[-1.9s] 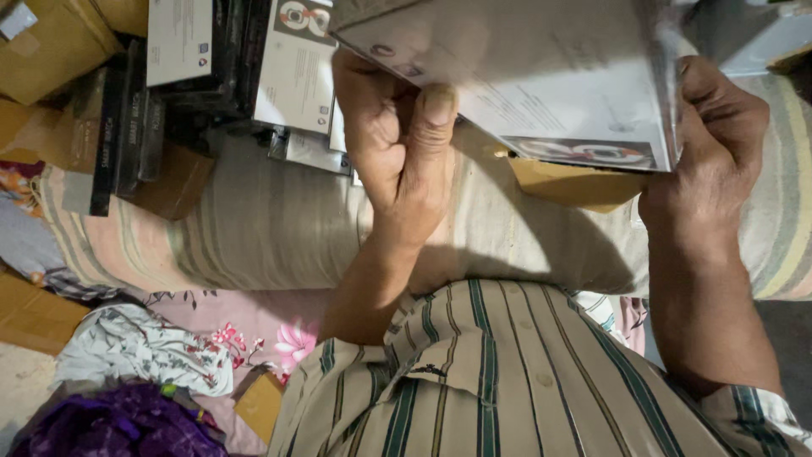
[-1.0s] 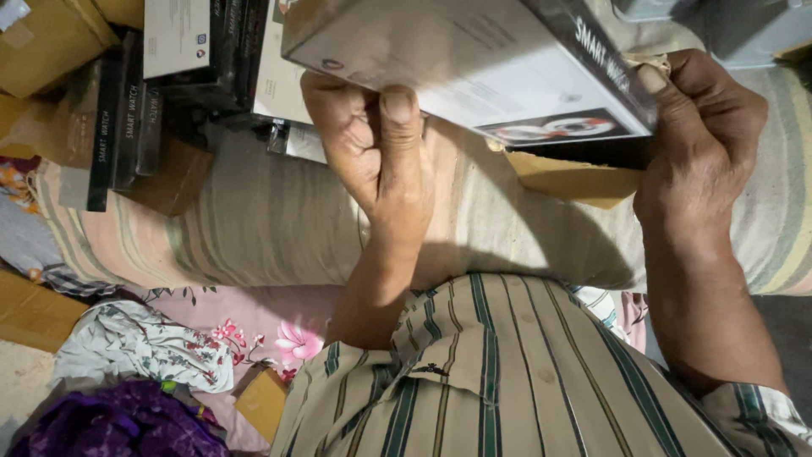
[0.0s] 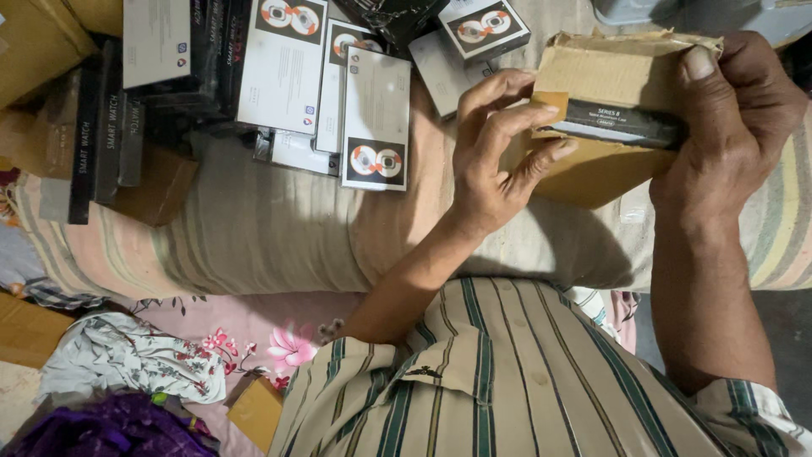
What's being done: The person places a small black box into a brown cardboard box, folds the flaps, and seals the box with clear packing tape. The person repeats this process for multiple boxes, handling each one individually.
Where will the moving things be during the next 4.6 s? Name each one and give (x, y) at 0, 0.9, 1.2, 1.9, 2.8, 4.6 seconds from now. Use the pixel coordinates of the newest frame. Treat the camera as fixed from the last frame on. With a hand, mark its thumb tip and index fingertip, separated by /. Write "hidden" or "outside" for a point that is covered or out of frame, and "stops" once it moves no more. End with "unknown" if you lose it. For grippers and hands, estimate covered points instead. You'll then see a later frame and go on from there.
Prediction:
brown cardboard box: (606, 140) (619, 148) (622, 155) (617, 148) (618, 150) (600, 128)
left hand: (572, 148)/(546, 109) (568, 112)/(575, 94) (581, 118)/(582, 103) (557, 122)/(552, 114) (565, 130)/(535, 129) (634, 34)/(630, 23)
right hand: (697, 65)/(674, 78) (697, 126)/(701, 123) (696, 141)/(696, 144) (708, 130)/(712, 130) (701, 142)/(717, 126) outside

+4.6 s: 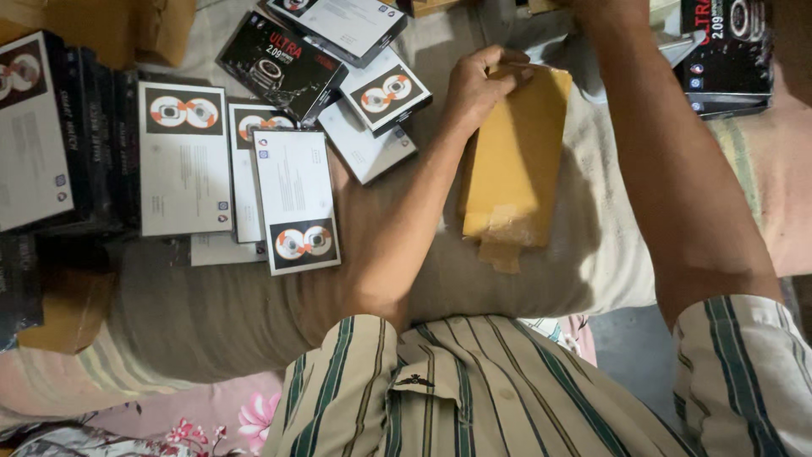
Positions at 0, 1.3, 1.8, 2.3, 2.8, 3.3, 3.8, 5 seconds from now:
brown cardboard box: (518, 159) (465, 232) (483, 258) (482, 271) (472, 277) (475, 277) (472, 278) (479, 293)
strip of packing tape: hidden (525, 75) (572, 211) (504, 210) (490, 202) (493, 221) (492, 214) (479, 264)
left hand: (528, 72)/(524, 61) (443, 178)/(420, 162) (496, 219)/(463, 197) (483, 214)/(472, 187) (476, 216)/(460, 188) (489, 221)/(460, 197) (477, 232)/(454, 220) (441, 258)/(424, 217)
right hand: (568, 2)/outside (540, 64)/(555, 46) (574, 194)/(603, 142) (511, 196)/(534, 182) (492, 204)/(506, 187) (499, 230)/(582, 114) (496, 220)/(517, 199) (520, 241)/(527, 195)

